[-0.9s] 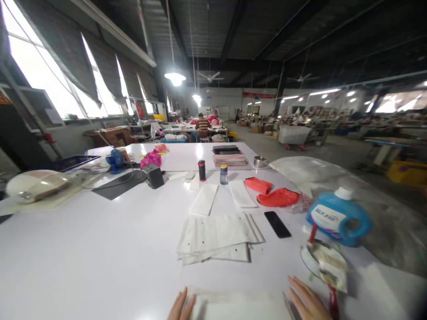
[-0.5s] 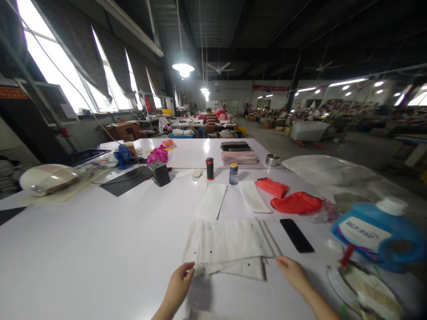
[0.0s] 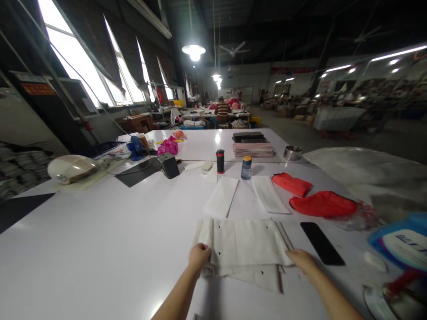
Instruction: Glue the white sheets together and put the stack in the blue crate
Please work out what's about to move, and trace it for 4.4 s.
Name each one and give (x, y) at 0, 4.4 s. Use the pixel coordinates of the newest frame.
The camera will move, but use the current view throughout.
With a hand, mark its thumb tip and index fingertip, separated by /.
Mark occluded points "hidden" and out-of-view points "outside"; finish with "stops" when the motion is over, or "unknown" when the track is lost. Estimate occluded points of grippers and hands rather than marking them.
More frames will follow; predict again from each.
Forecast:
white foam sheet: (222, 197) outside
left hand: (209, 250)/(210, 253) outside

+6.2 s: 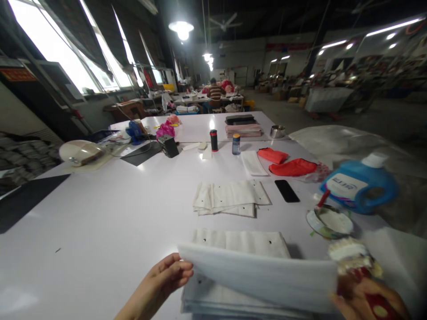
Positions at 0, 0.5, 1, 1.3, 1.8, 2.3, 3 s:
red-handled glue brush: hidden (322, 257) (314, 259) (314, 258) (311, 258) (310, 256) (276, 250)
white foam sheet: (260, 277) (240, 263) stops
left hand: (184, 263)/(187, 262) (189, 256)/(187, 250) (192, 254)/(191, 252) (195, 252)/(192, 252) (193, 254)/(191, 248) (236, 275)/(240, 247) (227, 274)/(228, 244)

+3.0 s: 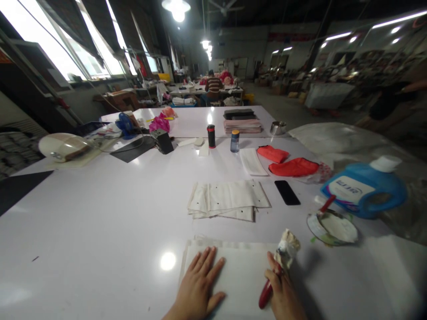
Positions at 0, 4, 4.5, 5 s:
red-handled glue brush: (279, 267) hidden hidden (219, 281)
white foam sheet: (253, 162) (252, 164) (246, 208) (233, 301)
left hand: (223, 296)/(225, 261) (229, 172)/(227, 171) unknown

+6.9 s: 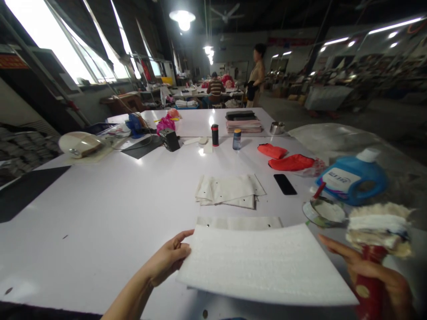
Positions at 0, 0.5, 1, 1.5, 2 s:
red-handled glue brush: hidden (329, 240) (309, 232) (309, 232) (306, 231)
white foam sheet: (260, 264) (249, 246) (242, 245) stops
left hand: (192, 248)/(195, 234) (191, 237)/(188, 241) (197, 242)/(195, 236) stops

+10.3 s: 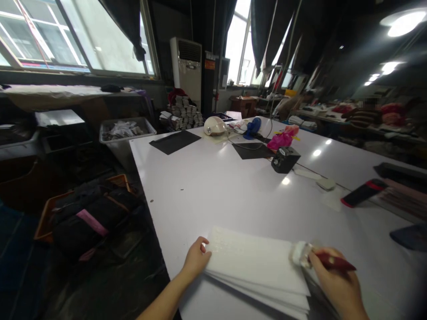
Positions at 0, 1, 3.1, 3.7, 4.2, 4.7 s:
red-handled glue brush: (320, 259) outside hidden hidden hidden hidden
white foam sheet: (255, 260) (262, 276) hidden hidden outside hidden
stack of white foam sheets: (260, 293) (253, 295) (227, 258) stops
left hand: (206, 255)/(209, 246) (209, 254)/(213, 255) outside outside outside outside
right hand: (312, 254)/(316, 258) outside unknown

